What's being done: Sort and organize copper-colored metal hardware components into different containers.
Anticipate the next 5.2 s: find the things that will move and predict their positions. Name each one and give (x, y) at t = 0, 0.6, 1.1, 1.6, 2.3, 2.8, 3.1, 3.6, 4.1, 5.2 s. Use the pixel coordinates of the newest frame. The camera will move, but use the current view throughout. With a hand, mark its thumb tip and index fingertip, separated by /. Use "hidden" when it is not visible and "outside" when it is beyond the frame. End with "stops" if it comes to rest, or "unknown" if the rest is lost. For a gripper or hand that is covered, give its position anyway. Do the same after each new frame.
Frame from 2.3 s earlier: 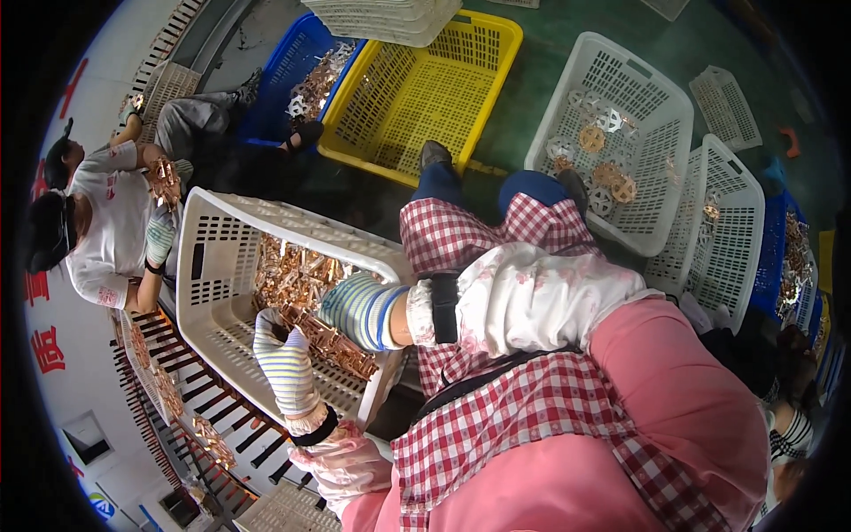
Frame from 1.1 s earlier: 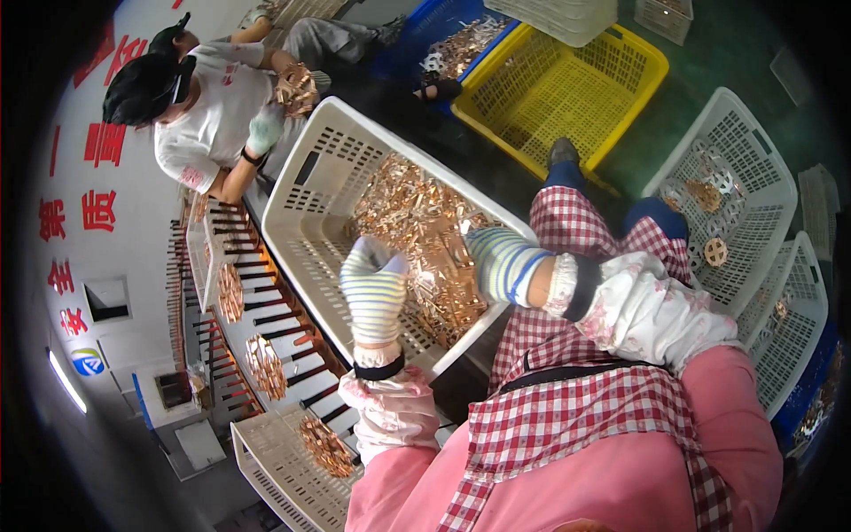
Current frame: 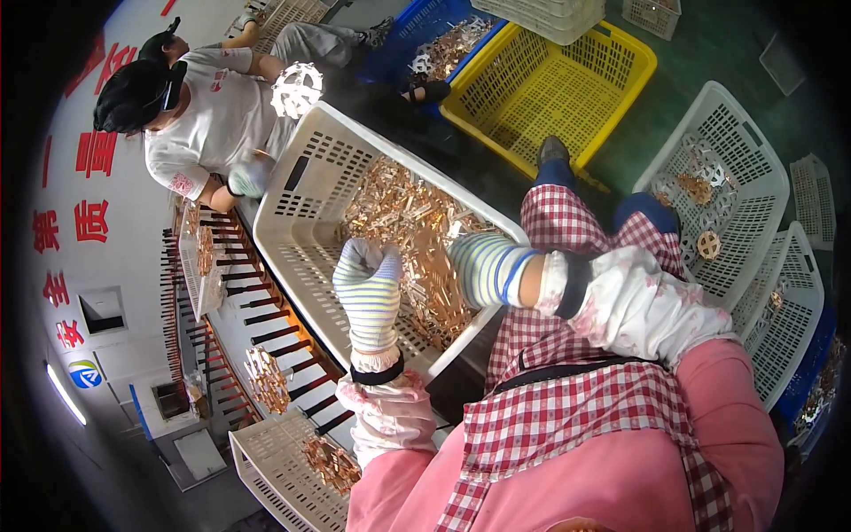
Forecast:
copper-colored wheel-shaped parts cluster: (428, 277) (435, 284) (431, 290) (438, 290) (434, 266) (453, 257) (651, 100) hidden hidden hidden
copper-colored wheel-shaped parts cluster: hidden hidden hidden (203, 297) (203, 297) (203, 297) (203, 297) (189, 338) (435, 255) (433, 281)
left hand: (396, 258)/(382, 254) (420, 268)/(409, 245) (410, 272)/(395, 261) (425, 265)/(418, 247) (378, 244)/(367, 237) (320, 249)/(313, 235) (240, 327)/(259, 312) (216, 330)/(223, 314) (399, 256)/(387, 234) (403, 251)/(399, 250)
right hand: (458, 283)/(454, 270) (456, 292)/(452, 277) (454, 290)/(455, 281) (461, 295)/(462, 286) (465, 279)/(468, 271) (469, 270)/(466, 263) (643, 113)/(614, 91) (615, 114)/(599, 100) (469, 253)/(456, 225) (466, 280)/(457, 261)

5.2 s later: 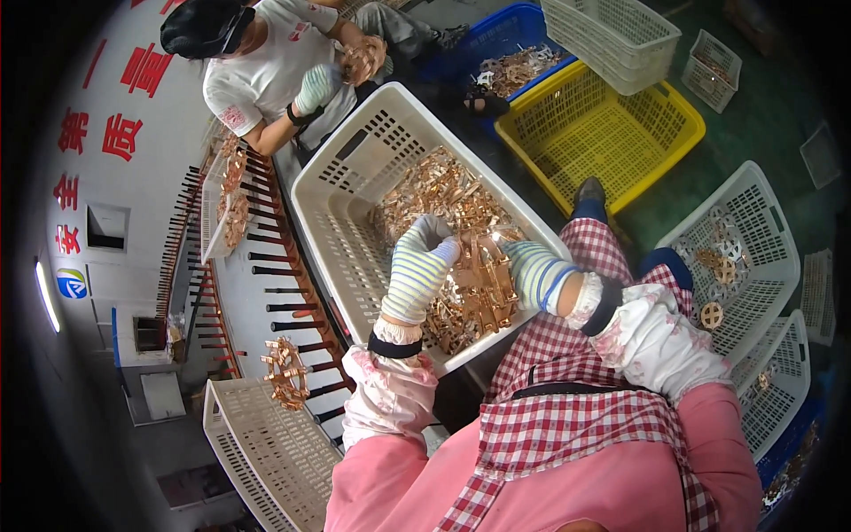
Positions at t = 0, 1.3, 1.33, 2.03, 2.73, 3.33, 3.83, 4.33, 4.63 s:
copper-colored wheel-shaped parts cluster: (479, 277) (474, 280) (473, 281) (479, 281) (482, 282) (727, 175) hidden hidden hidden
copper-colored wheel-shaped parts cluster: hidden (236, 186) (236, 186) (236, 186) (236, 186) (265, 319) (212, 250) (461, 236) (475, 245)
left hand: (451, 244)/(448, 242) (471, 252)/(470, 239) (464, 245)/(463, 238) (458, 246)/(455, 235) (480, 288)/(475, 278) (271, 310)/(273, 290) (266, 283)/(274, 259) (443, 244)/(436, 227) (452, 247)/(438, 243)
right hand: (499, 288)/(494, 269) (508, 291)/(508, 281) (500, 287)/(500, 273) (501, 295)/(514, 284) (506, 289)/(517, 284) (704, 170)/(689, 158) (547, 180)/(540, 148) (492, 278)/(479, 255) (495, 287)/(485, 246)

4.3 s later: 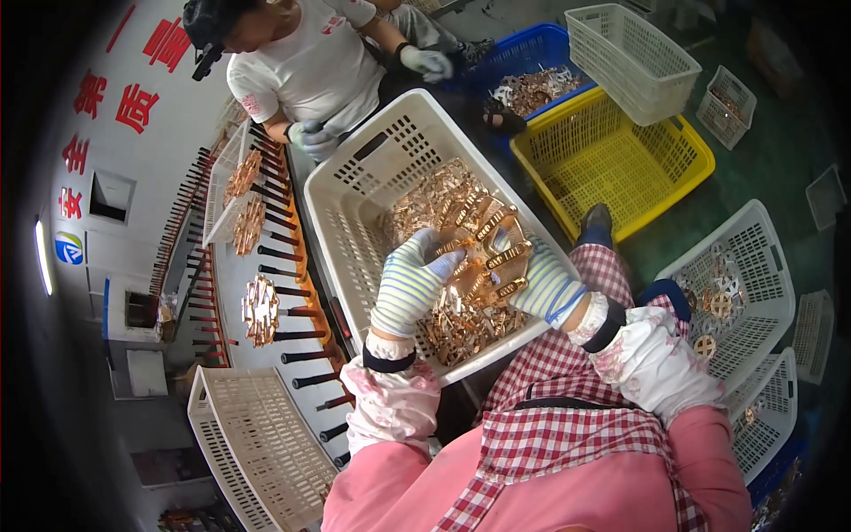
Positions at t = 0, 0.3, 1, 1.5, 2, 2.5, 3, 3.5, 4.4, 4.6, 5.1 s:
copper-colored wheel-shaped parts cluster: (484, 249) (495, 259) (491, 282) (495, 286) (492, 278) (491, 281) (496, 280) (487, 288) (489, 280) (494, 296) (458, 314)
left hand: (458, 254)/(451, 237) (467, 258)/(453, 253) (460, 261)/(460, 252) (447, 263)/(443, 263) (453, 258)/(450, 252) (456, 252)/(451, 255) (458, 249)/(452, 251) (442, 258)/(439, 261) (447, 258)/(443, 252) (482, 269)/(480, 254) (461, 282)/(456, 272)
right hand: (501, 293)/(491, 269) (501, 302)/(495, 261) (516, 300)/(508, 271) (512, 296)/(502, 265) (508, 300)/(510, 285) (508, 300)/(507, 284) (509, 298)/(507, 279) (501, 305)/(503, 295) (507, 299)/(513, 288) (503, 305)/(511, 296) (483, 310)/(491, 300)

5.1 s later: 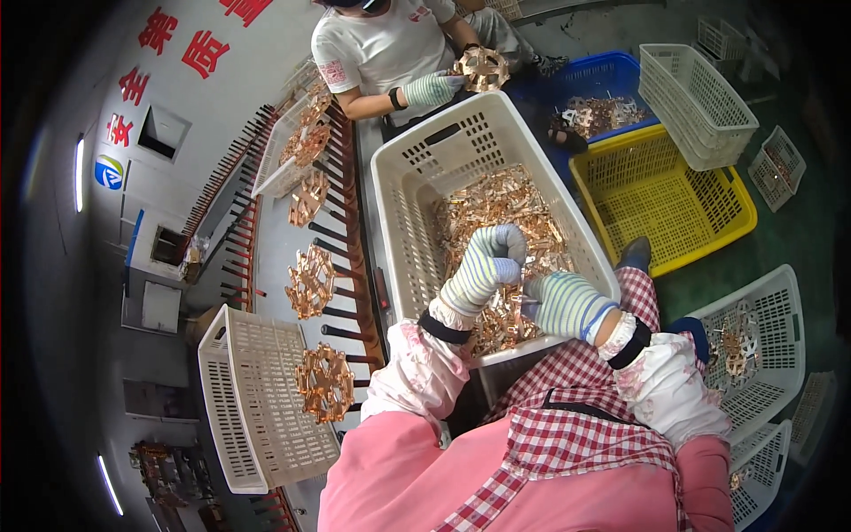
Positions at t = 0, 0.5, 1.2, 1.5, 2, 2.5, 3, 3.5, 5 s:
copper-colored wheel-shaped parts cluster: (516, 295) (521, 294) (523, 298) (621, 252) hidden hidden hidden hidden hidden
copper-colored wheel-shaped parts cluster: (308, 144) (308, 144) (308, 144) (308, 144) (293, 230) (596, 229) (591, 242) (580, 257) (585, 265)
left hand: (514, 273)/(512, 263) (518, 281)/(513, 270) (501, 269)/(490, 262) (384, 202)/(393, 199) (311, 244)/(323, 225) (532, 248)/(523, 213) (517, 246)/(525, 208) (510, 257)/(512, 235) (541, 250)/(542, 236)
right hand: (525, 305)/(534, 299) (530, 308)/(536, 299) (539, 303)/(544, 297) (611, 255)/(604, 241) (736, 249)/(726, 231) (555, 253)/(555, 218) (556, 292)/(557, 242) (557, 314)/(562, 284) (550, 311)/(552, 299)

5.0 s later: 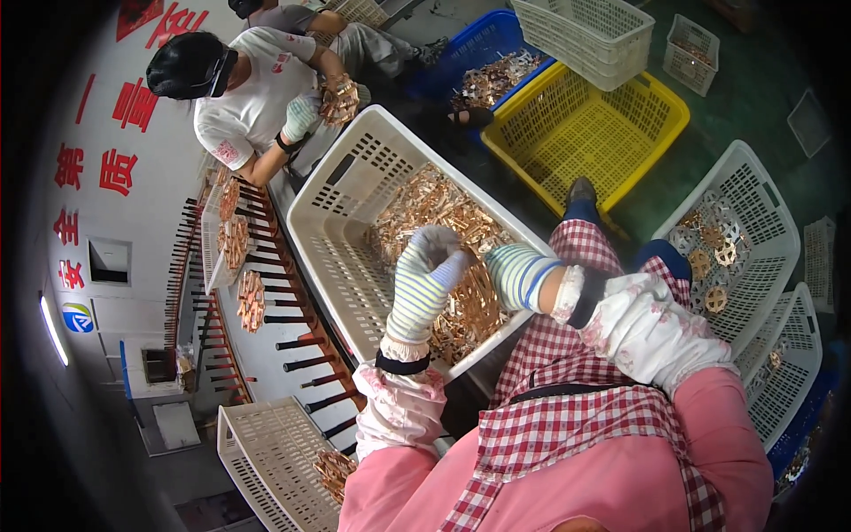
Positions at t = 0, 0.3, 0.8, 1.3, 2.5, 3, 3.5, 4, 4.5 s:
copper-colored wheel-shaped parts cluster: (468, 286) (460, 284) (472, 280) (469, 282) (468, 289) (486, 292) (693, 165) hidden hidden
copper-colored wheel-shaped parts cluster: hidden hidden hidden hidden (248, 266) (248, 266) (265, 347) (211, 333) (458, 262)
left hand: (461, 255)/(456, 241) (425, 260)/(418, 252) (436, 262)/(430, 247) (429, 266)/(424, 261) (453, 267)/(446, 263) (471, 289)/(466, 280) (264, 334)/(286, 314) (242, 343)/(240, 319) (438, 259)/(425, 232)
right hand: (502, 301)/(501, 288) (491, 289)/(483, 267) (495, 279)/(486, 254) (496, 292)/(490, 273) (492, 298)/(495, 291) (508, 297)/(512, 292) (674, 148)/(655, 137) (583, 160)/(572, 144) (477, 241)/(468, 227)

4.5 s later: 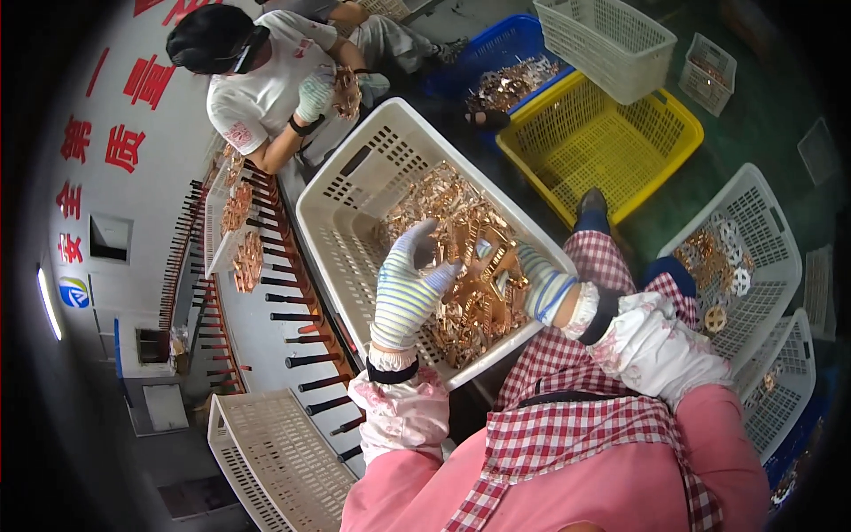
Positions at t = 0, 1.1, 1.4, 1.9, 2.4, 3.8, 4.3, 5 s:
copper-colored wheel-shaped parts cluster: (480, 269) (479, 297) (483, 303) (484, 303) (484, 300) (481, 306) (482, 295) (488, 304)
left hand: (454, 263)/(442, 235) (449, 256)/(441, 246) (449, 260)/(445, 258) (453, 267)/(446, 263) (462, 262)/(458, 248) (468, 284)/(467, 250) (455, 262)/(448, 240) (453, 262)/(447, 265)
right hand: (495, 248)/(485, 233) (504, 304)/(504, 293) (493, 302)/(485, 276) (498, 301)/(486, 278) (496, 301)/(489, 283) (498, 312)/(501, 308) (498, 278)/(483, 253) (506, 300)/(495, 279)

